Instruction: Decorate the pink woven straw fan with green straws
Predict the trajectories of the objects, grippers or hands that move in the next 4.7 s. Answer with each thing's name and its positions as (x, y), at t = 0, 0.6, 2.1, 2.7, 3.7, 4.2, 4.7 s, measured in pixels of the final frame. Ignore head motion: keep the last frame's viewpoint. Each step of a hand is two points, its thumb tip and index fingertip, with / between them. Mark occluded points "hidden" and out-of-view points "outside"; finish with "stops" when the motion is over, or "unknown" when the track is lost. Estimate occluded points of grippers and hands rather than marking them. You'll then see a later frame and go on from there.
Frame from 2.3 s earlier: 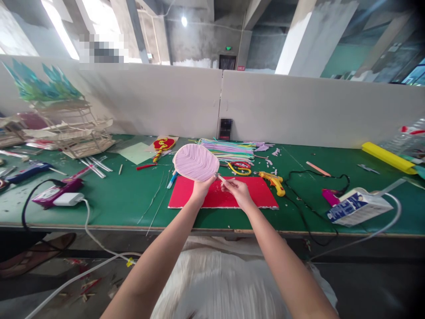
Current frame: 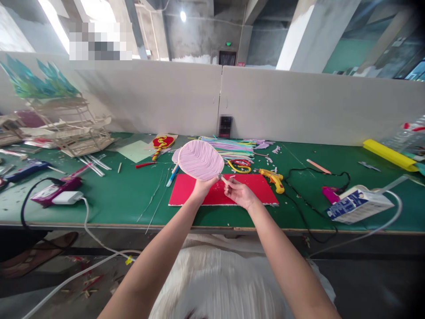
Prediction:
large pink woven fan: (201, 160) (192, 163) (192, 163) (192, 163) (202, 163) (202, 162) (210, 172)
left hand: (220, 176)/(218, 169) (213, 172)/(211, 167) (212, 172)/(211, 169) (212, 172)/(210, 168) (223, 180)/(221, 172) (223, 181)/(223, 175) (223, 183)/(223, 183)
right hand: (228, 184)/(228, 184) (230, 177)/(230, 175) (220, 179)/(222, 179) (223, 175)/(221, 177) (230, 184)/(230, 182) (230, 185)/(230, 185) (242, 190)/(242, 180)

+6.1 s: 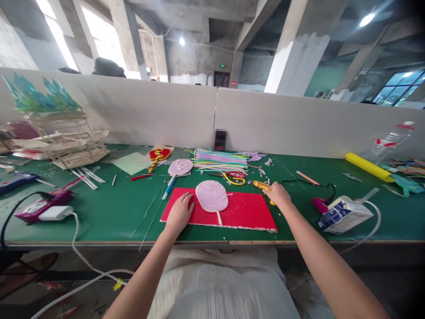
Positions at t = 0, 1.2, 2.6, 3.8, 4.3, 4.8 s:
cream pipe-cleaner straw: hidden hidden (205, 133) (231, 159) (228, 184) (224, 170)
yellow glue gun: (267, 189) (276, 190) stops
left hand: (193, 202)/(193, 195) (198, 169)/(197, 176) (197, 167)/(196, 174) (218, 177)/(216, 172) (218, 195)/(217, 199) (193, 180)/(200, 181)
right hand: (264, 189)/(270, 189) (215, 161)/(215, 156) (214, 134)/(213, 134) (222, 166)/(226, 169) (233, 174)/(232, 175) (240, 179)/(239, 179)

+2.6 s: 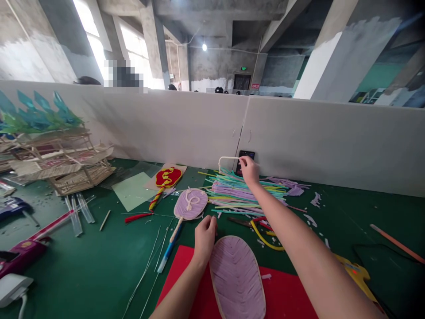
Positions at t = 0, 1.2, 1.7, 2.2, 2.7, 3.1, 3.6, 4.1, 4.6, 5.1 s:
cream pipe-cleaner straw: (228, 158) (285, 238) (287, 311) (266, 246) (232, 297) (228, 296) outside outside (203, 318) (223, 286)
left hand: (215, 217)/(214, 229) (257, 271)/(253, 254) outside (210, 284)/(224, 282) (236, 293)/(239, 294) (243, 308)/(244, 308) outside (249, 318)/(250, 312) (246, 315)/(249, 304) (231, 301)/(236, 285)
right hand: (241, 160)/(239, 159) (271, 259)/(273, 256) (298, 287)/(289, 278) (300, 276)/(295, 270) (262, 314)/(266, 308) (257, 316)/(253, 304) (269, 313)/(257, 297) (272, 317)/(267, 299) (275, 313)/(270, 301) (280, 285)/(279, 284)

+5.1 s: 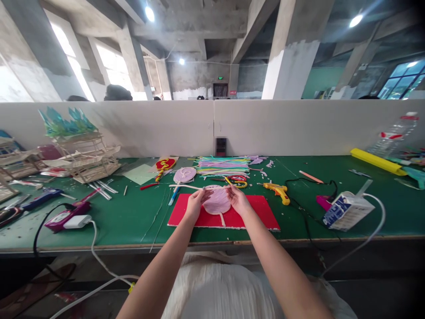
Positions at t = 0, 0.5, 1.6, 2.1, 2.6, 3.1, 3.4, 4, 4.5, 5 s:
cream pipe-cleaner straw: (203, 190) (205, 190) (212, 194) (210, 193) (208, 191) (207, 193) (211, 190) stops
left hand: (206, 189)/(210, 189) (207, 190)/(209, 189) (210, 193)/(212, 193) (206, 190)/(206, 189) (206, 191)/(205, 192) (206, 191)/(205, 191) (202, 188)/(204, 189) stops
right hand: (230, 186)/(230, 186) (234, 184)/(233, 184) (220, 193)/(220, 196) (219, 193)/(218, 197) (221, 192)/(220, 196) (221, 192)/(220, 196) (222, 190)/(222, 194) (223, 190)/(223, 194) (225, 187)/(224, 191) (232, 183)/(230, 186)

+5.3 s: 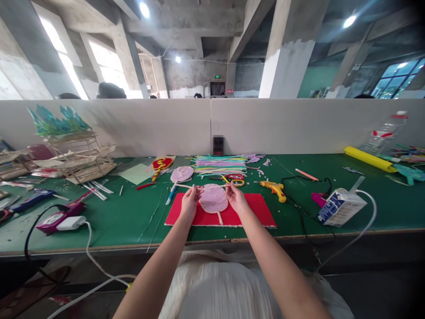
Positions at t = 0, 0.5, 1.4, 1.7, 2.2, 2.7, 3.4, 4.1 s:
large pink woven fan: (213, 198) (213, 198) (213, 198) (213, 198) (212, 198) (212, 194) (206, 184) (215, 183)
cream pipe-cleaner straw: (208, 189) (208, 188) (207, 186) (208, 186) (243, 178) (248, 189) (253, 203) (255, 210)
left hand: (196, 186)/(198, 187) (195, 186)/(197, 187) (192, 186)/(195, 186) (199, 187)/(201, 185) (204, 201)/(199, 203) (203, 192)/(202, 192) (196, 187)/(196, 187) (213, 190)/(212, 186)
right hand: (231, 181)/(229, 184) (239, 182)/(237, 182) (238, 182)/(238, 180) (241, 178)/(240, 177) (243, 182)/(241, 180) (226, 182)/(222, 184) (222, 192)/(221, 195) (225, 185)/(227, 191)

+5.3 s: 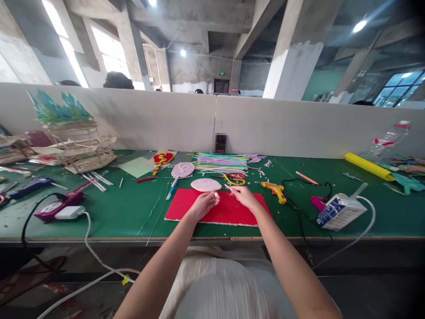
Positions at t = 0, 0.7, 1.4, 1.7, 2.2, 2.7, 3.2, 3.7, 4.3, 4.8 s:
cream pipe-cleaner straw: hidden (260, 183) (261, 177) (260, 177) (257, 180) (254, 183) (254, 184) (252, 184) (255, 185) (258, 181)
left hand: (215, 192)/(217, 195) (221, 195)/(221, 200) (222, 195)/(222, 200) (222, 195)/(221, 200) (222, 195)/(222, 200) (220, 197)/(221, 199) (220, 198)/(223, 202) (220, 200)/(220, 204) (221, 200)/(220, 203) (219, 196)/(220, 197)
right hand: (229, 188)/(226, 190) (229, 197)/(226, 199) (226, 195)/(226, 198) (227, 195)/(227, 197) (229, 194)/(228, 198) (228, 194)/(228, 198) (228, 196)/(227, 200) (227, 195)/(227, 200) (227, 194)/(226, 199) (224, 193)/(220, 193)

